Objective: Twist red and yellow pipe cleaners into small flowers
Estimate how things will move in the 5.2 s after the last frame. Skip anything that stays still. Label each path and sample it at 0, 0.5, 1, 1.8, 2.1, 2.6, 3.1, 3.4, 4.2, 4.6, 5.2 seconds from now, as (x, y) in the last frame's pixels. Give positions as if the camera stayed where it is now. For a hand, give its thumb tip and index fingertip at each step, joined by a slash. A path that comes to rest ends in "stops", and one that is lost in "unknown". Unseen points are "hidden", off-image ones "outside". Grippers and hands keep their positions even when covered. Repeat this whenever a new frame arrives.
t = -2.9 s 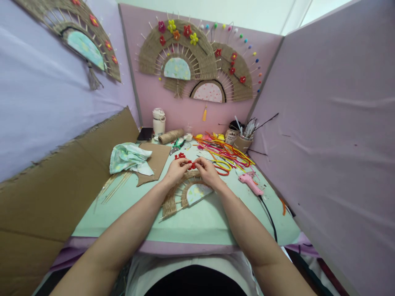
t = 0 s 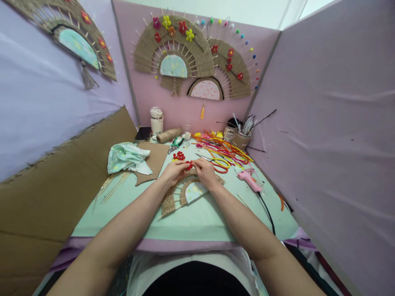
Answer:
right hand: (193, 163)/(189, 164) (193, 163)/(191, 163) (193, 165)/(193, 169) (196, 162)/(198, 165) (194, 163)/(191, 162) (194, 164)/(195, 167) (197, 162)/(198, 165) (193, 163)/(192, 164) (197, 157)/(194, 163) stops

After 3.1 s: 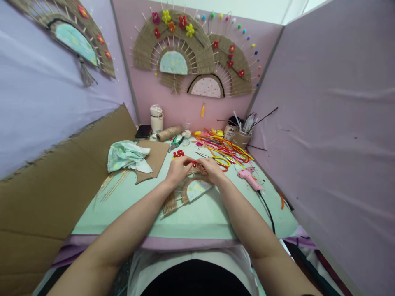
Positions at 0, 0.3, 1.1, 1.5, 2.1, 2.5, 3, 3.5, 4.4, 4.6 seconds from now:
left hand: (193, 163)/(194, 162) (192, 162)/(191, 161) (186, 158)/(189, 158) (194, 164)/(194, 161) (189, 164)/(193, 166) (191, 160)/(193, 163) (192, 159)/(191, 161) (192, 161)/(192, 163) stops

